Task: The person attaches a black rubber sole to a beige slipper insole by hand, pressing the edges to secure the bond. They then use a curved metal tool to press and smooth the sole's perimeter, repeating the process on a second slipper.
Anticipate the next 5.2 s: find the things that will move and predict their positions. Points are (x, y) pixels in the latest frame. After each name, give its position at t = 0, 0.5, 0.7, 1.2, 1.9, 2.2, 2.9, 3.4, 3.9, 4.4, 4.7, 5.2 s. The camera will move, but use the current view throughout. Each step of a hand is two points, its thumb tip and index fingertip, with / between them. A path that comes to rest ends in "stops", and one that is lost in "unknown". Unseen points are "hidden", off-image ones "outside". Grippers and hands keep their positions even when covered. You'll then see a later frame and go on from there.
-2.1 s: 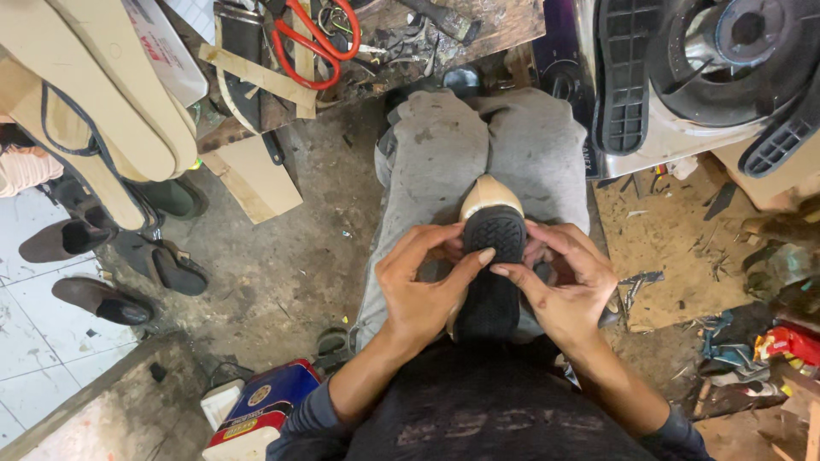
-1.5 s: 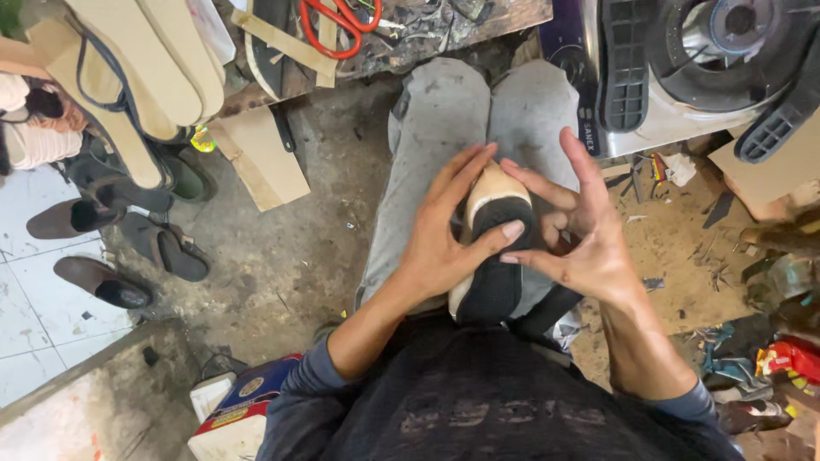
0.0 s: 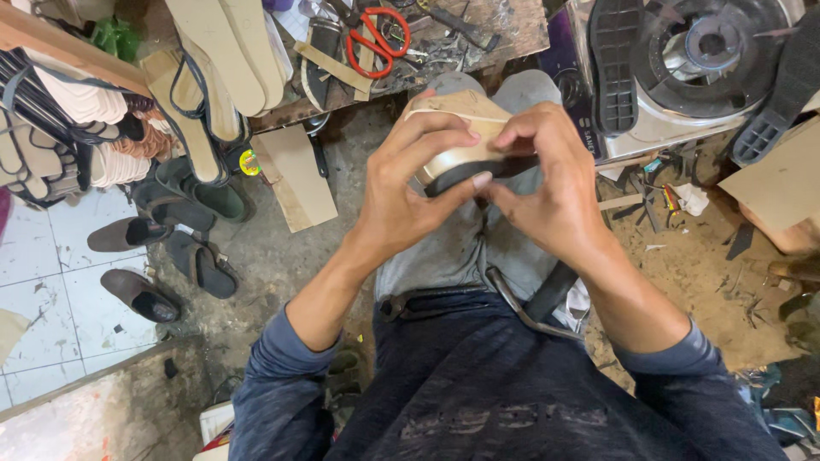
beige shoe with black rubber sole: (464, 143) (451, 142) (451, 143) (455, 153) (470, 151) (464, 153) (466, 164) (464, 165) (465, 166) (468, 161) (512, 111) (481, 144)
left hand: (483, 180)/(472, 139) (461, 172)/(439, 126) (458, 169)/(437, 132) (449, 181)/(427, 145) (460, 183)/(438, 153) (509, 170)/(500, 133) (503, 184)/(495, 158) (487, 190)/(483, 155) (514, 190)/(515, 147) (515, 185)/(518, 135) (504, 152)/(480, 88) (502, 185)/(491, 114)
right hand: (482, 181)/(508, 141) (480, 166)/(493, 150) (478, 159)/(491, 146) (483, 171)/(496, 153) (513, 174)/(532, 143) (520, 171)/(532, 151) (515, 186)/(515, 141) (520, 189)/(509, 150) (525, 183)/(527, 151) (529, 176)/(532, 130) (515, 147)/(580, 56) (505, 175)/(512, 166)

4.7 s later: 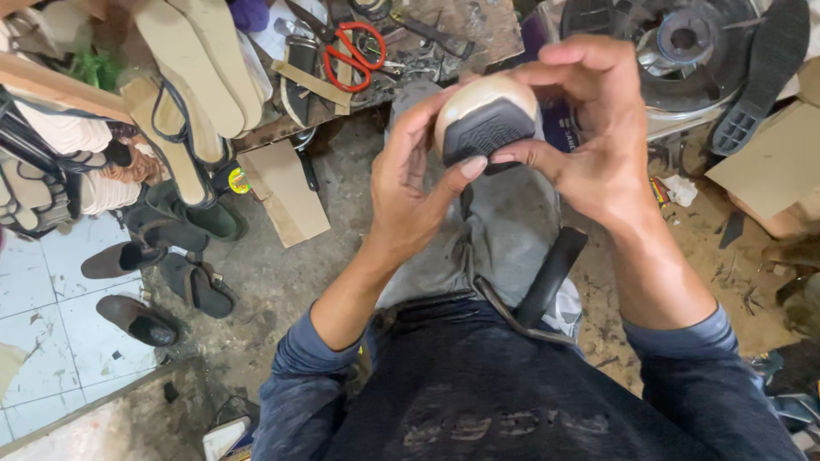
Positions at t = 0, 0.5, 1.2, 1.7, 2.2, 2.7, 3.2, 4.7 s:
beige shoe with black rubber sole: (484, 122) (456, 156) (471, 159) (466, 154) (465, 158) (455, 157) (449, 159) (467, 159)
left hand: (480, 162)/(451, 101) (481, 195)/(463, 127) (494, 195)/(480, 164) (441, 184)/(451, 165) (467, 194)/(448, 165) (447, 195)/(428, 154) (420, 181)/(412, 150) (486, 189)/(475, 143)
right hand: (490, 157)/(545, 66) (484, 185)/(488, 176) (491, 191)/(499, 183) (462, 200)/(485, 181) (468, 193)/(485, 178) (455, 196)/(471, 174) (472, 199)/(476, 158) (527, 188)/(522, 136)

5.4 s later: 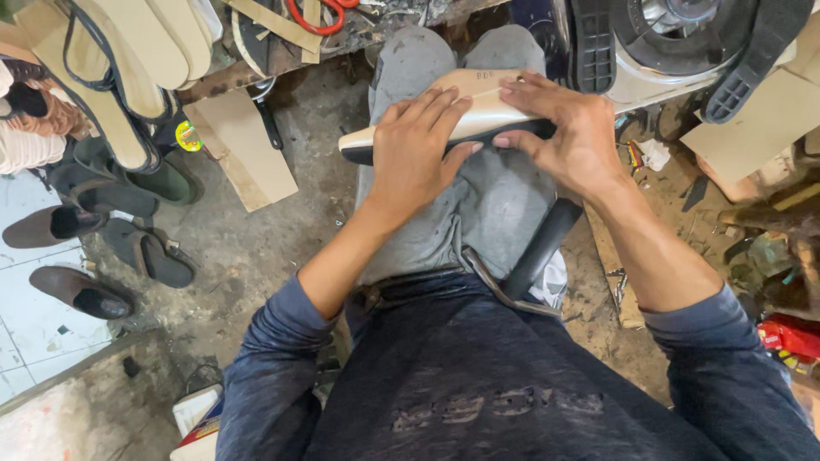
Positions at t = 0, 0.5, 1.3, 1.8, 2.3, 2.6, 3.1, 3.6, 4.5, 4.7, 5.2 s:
beige shoe with black rubber sole: (455, 118) (459, 117) (451, 114) (447, 116) (444, 121) (435, 125) (417, 90) (433, 104) (416, 138) (418, 143) (398, 89)
left hand: (476, 149)/(464, 100) (461, 154)/(454, 96) (440, 147)/(425, 104) (399, 149)/(394, 113) (362, 145)/(366, 121) (334, 119)/(354, 101) (401, 76)/(376, 15) (446, 131)/(417, 62) (419, 159)/(409, 110) (421, 158)/(414, 119) (393, 109)/(371, 47)
right hand: (498, 142)/(506, 88) (488, 152)/(489, 91) (452, 151)/(441, 91) (489, 141)/(480, 90) (492, 145)/(479, 83) (497, 169)/(459, 84) (438, 174)/(452, 78) (425, 107)/(427, 60) (439, 158)/(402, 108) (439, 152)/(408, 127) (393, 129)/(398, 31)

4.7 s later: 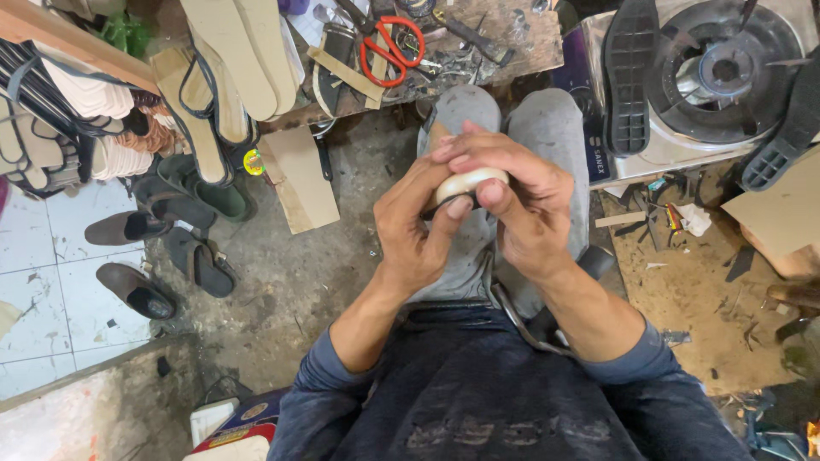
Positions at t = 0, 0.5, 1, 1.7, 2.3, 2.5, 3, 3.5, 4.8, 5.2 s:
beige shoe with black rubber sole: (466, 183) (451, 139) (449, 98) (449, 98) (495, 255) (499, 254) (492, 261) (496, 256) (500, 250) (500, 229)
curved metal cobbler's hammer with black handle: (543, 327) (543, 327) (543, 327) (543, 327) (551, 322) (563, 327) (614, 267) (613, 201) (582, 99) (593, 131)
left hand: (467, 196)/(464, 163) (445, 155)/(432, 104) (450, 121)/(432, 67) (426, 131)/(417, 54) (510, 214)/(520, 155) (511, 207)/(522, 157) (509, 148)/(533, 170) (507, 143)/(529, 184) (513, 156)/(537, 192) (504, 108)/(554, 135)
right hand: (485, 192)/(459, 170) (443, 171)/(457, 94) (442, 149)/(463, 61) (454, 181)/(451, 101) (573, 350)/(532, 299) (573, 359)/(538, 325) (603, 259)/(589, 236) (567, 233)/(555, 218) (550, 169)/(545, 162) (586, 163)/(567, 147)

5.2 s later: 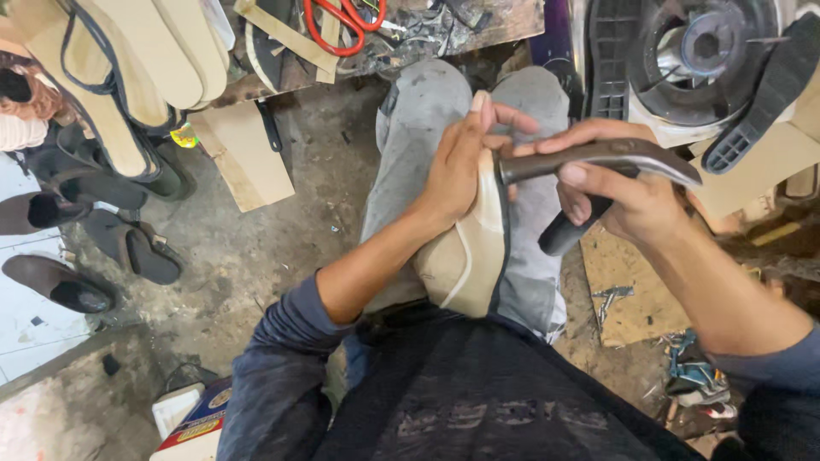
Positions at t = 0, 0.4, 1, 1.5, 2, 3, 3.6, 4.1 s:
beige shoe with black rubber sole: (474, 233) (538, 207) (506, 232) (486, 238) (491, 264) (480, 213) (484, 203) (488, 201)
curved metal cobbler's hammer with black handle: (597, 179) (636, 282) (646, 363) (623, 348) (606, 339) (609, 372) (598, 322) (599, 282)
left hand: (479, 98)/(532, 128) (570, 105)/(630, 127) (589, 201)/(604, 228) (576, 229)/(587, 255) (483, 241)/(502, 198) (496, 240)/(481, 219) (505, 250)/(476, 213) (506, 255)/(479, 212)
right hand: (570, 174)/(548, 151) (636, 266)/(631, 220) (605, 323)/(605, 292) (607, 327)/(600, 295) (573, 314)/(565, 283) (556, 346)/(554, 323) (564, 296)/(564, 279) (565, 264)/(560, 252)

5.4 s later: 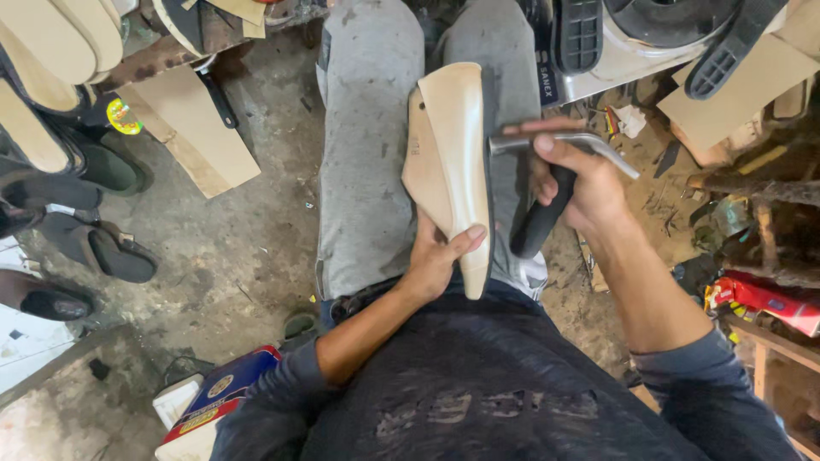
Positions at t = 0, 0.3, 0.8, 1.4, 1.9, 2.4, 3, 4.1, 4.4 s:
beige shoe with black rubber sole: (452, 169) (445, 206) (439, 195) (440, 175) (441, 173) (434, 199) (457, 123) outside outside
curved metal cobbler's hammer with black handle: (559, 169) (555, 212) (550, 208) (560, 176) (582, 138) (557, 179) (521, 291) (506, 353) (506, 353)
left hand: (476, 225)/(448, 178) (443, 145)/(440, 104) (455, 130)/(457, 115) (453, 125)/(457, 107) (457, 136)/(459, 114) (436, 127)/(451, 112) (491, 126)/(507, 60) (423, 71)/outside (399, 82)/outside
right hand: (545, 144)/(532, 128) (550, 192)/(533, 175) (528, 191)/(522, 175) (538, 153)/(527, 141) (539, 131)/(527, 113) (553, 154)/(537, 129) (487, 291)/(466, 261) unknown

